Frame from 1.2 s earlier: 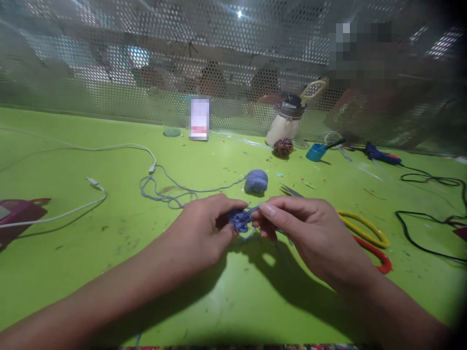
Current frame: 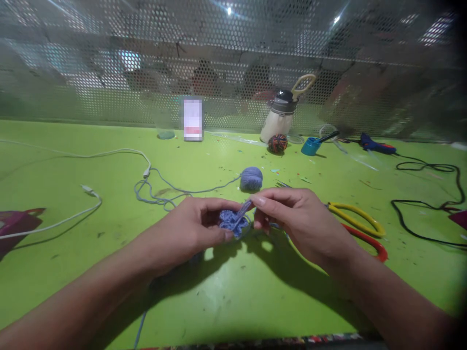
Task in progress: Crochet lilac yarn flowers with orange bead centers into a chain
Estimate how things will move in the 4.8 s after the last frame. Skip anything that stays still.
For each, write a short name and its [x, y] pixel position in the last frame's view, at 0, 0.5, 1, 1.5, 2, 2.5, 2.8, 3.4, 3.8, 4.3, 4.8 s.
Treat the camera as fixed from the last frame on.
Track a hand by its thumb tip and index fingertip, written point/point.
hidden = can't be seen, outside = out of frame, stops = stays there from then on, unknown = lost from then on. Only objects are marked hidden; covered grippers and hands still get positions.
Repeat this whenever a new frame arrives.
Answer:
lilac crocheted flower: [233, 223] [234, 218] [229, 215] [230, 216] [235, 221] [238, 222] [238, 224] [237, 231] [239, 230] [235, 226] [234, 224]
green-handled crochet hook: hidden hidden hidden hidden [288, 215] [288, 215] [288, 215] [288, 215] [288, 215] [288, 210] [291, 227]
left hand: [239, 235]/[251, 212] [238, 232]/[241, 201] [234, 225]/[238, 207] [232, 224]/[242, 210] [235, 227]/[246, 215] [239, 231]/[248, 217] [242, 232]/[247, 221] [245, 234]/[246, 228] [242, 241]/[248, 226] [239, 231]/[247, 220] [232, 228]/[242, 216]
right hand: [251, 199]/[251, 217] [246, 202]/[253, 216] [260, 204]/[263, 221] [264, 217]/[259, 224] [268, 208]/[259, 206] [253, 225]/[252, 235] [252, 221]/[253, 232] [268, 215]/[259, 213] [322, 223]/[317, 229] [292, 215]/[292, 218] [306, 228]/[303, 231]

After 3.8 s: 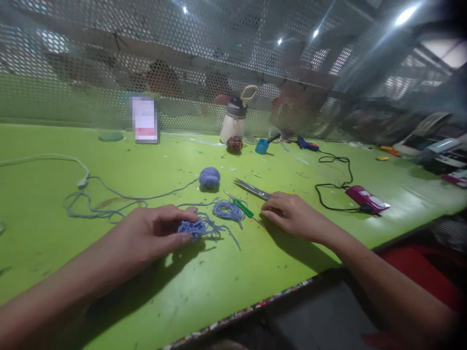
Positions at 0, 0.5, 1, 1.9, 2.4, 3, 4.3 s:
lilac crocheted flower: [192, 228] [187, 225] [187, 224] [194, 230] [196, 234] [200, 242] [195, 274]
green-handled crochet hook: [242, 206] [240, 203] [230, 216] [218, 225] [218, 228] [220, 231] [219, 251]
left hand: [194, 238]/[201, 224] [189, 230]/[199, 218] [184, 228]/[197, 216] [191, 231]/[205, 225] [193, 238]/[206, 230] [194, 241]/[209, 238] [195, 266]/[204, 276]
right hand: [266, 210]/[264, 216] [246, 207]/[247, 210] [248, 216]/[247, 219] [228, 227]/[231, 236] [228, 230]/[232, 238] [229, 232]/[235, 240] [241, 248]/[235, 252]

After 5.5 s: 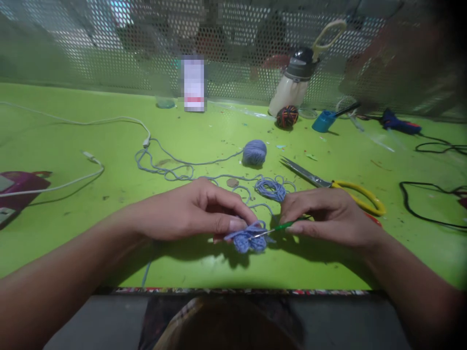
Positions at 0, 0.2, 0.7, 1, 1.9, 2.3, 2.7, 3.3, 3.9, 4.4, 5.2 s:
lilac crocheted flower: [248, 238] [251, 223] [250, 208] [247, 205] [244, 200] [244, 200] [242, 191] [246, 195] [247, 199] [245, 206] [245, 224]
green-handled crochet hook: [284, 227] [282, 216] [287, 207] [288, 203] [280, 201] [278, 200] [275, 195] [276, 190] [320, 179] [269, 196] [264, 191]
left hand: [244, 228]/[258, 235] [247, 218]/[259, 218] [247, 208]/[253, 201] [244, 205]/[249, 198] [242, 198]/[245, 196] [246, 202]/[249, 197] [243, 197]/[244, 188] [250, 201]/[246, 193] [246, 199]/[247, 194] [248, 206]/[251, 203] [254, 214]/[247, 223]
right hand: [288, 233]/[286, 234] [286, 222]/[286, 220] [288, 214]/[287, 213] [293, 206]/[289, 204] [291, 206]/[286, 207] [287, 206]/[282, 208] [283, 202]/[280, 204] [281, 197]/[280, 200] [294, 183]/[285, 187] [260, 203]/[262, 213] [251, 208]/[259, 214]

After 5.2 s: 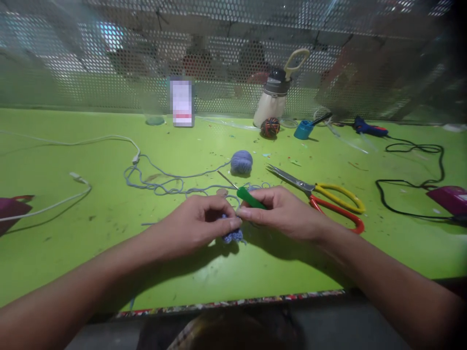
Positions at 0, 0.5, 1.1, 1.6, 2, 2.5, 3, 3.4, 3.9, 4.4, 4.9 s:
lilac crocheted flower: [232, 232] [230, 238] [226, 225] [230, 218] [228, 214] [229, 232] [226, 232] [229, 230] [226, 223] [229, 223] [231, 226]
green-handled crochet hook: [248, 198] [243, 202] [259, 197] [265, 200] [260, 216] [256, 201] [254, 192] [253, 198] [258, 211] [255, 208] [256, 195]
left hand: [240, 222]/[235, 231] [241, 232]/[233, 239] [232, 219]/[230, 226] [232, 224]/[237, 215] [230, 219]/[236, 213] [234, 227]/[232, 231] [235, 225]/[227, 232] [235, 218]/[228, 228] [232, 212]/[225, 219] [234, 211]/[229, 220] [242, 220]/[229, 223]
right hand: [235, 216]/[246, 222] [237, 217]/[245, 226] [245, 213]/[246, 216] [249, 212]/[251, 221] [251, 225]/[250, 232] [246, 210]/[242, 209] [248, 203]/[254, 213] [250, 207]/[256, 217] [255, 220]/[263, 226] [251, 222]/[258, 228] [247, 206]/[247, 215]

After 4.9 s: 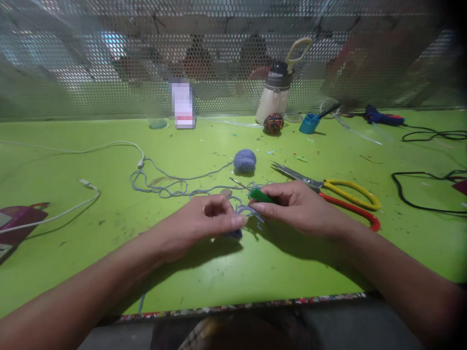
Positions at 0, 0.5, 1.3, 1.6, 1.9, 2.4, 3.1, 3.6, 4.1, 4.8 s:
lilac crocheted flower: [235, 228] [232, 226] [233, 235] [232, 231] [231, 224] [228, 225] [216, 200] [218, 200] [221, 210] [221, 211]
green-handled crochet hook: [259, 195] [255, 211] [255, 211] [254, 209] [263, 178] [262, 193] stops
scissors with red and yellow handles: [326, 190] [326, 190] [326, 190] [326, 190] [326, 190] [326, 192] [362, 202] [324, 253] [309, 252] [311, 253]
left hand: [246, 221]/[233, 225] [244, 231]/[235, 224] [244, 229]/[243, 237] [245, 228]/[242, 234] [243, 221]/[240, 228] [238, 219]/[234, 230] [225, 191]/[221, 201] [226, 188]/[228, 196] [226, 199]/[230, 205] [230, 200]/[231, 207]
right hand: [251, 207]/[252, 216] [245, 231]/[231, 214] [249, 218]/[258, 230] [247, 215]/[251, 224] [263, 185]/[257, 185] [334, 203]/[326, 197] [356, 221]/[327, 190] [303, 268]/[283, 240] [277, 271]/[265, 230] [283, 275]/[273, 254]

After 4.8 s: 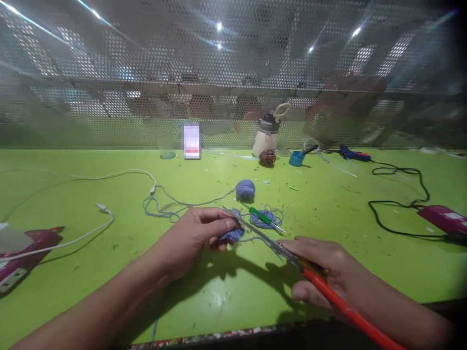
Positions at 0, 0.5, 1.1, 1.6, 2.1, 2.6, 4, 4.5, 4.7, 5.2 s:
lilac crocheted flower: [233, 232] [229, 231] [232, 229] [235, 234] [233, 230] [234, 231] [226, 223] [228, 233] [226, 234] [225, 236]
scissors with red and yellow handles: [306, 267] [311, 259] [316, 215] stops
left hand: [241, 223]/[241, 229] [238, 221]/[234, 230] [239, 240]/[242, 219] [249, 242]/[246, 229] [242, 232]/[239, 231] [240, 228]/[235, 229] [228, 224]/[231, 220] [233, 223]/[240, 225] [235, 227]/[236, 228] [231, 229]/[237, 227]
right hand: [286, 291]/[277, 272] [290, 268]/[282, 259] [315, 219]/[314, 207] [240, 236]/[246, 246] [237, 231]/[242, 242] [236, 239]/[238, 247] [233, 235]/[221, 218] [242, 232]/[232, 235] [240, 235]/[229, 238] [236, 237]/[230, 239]

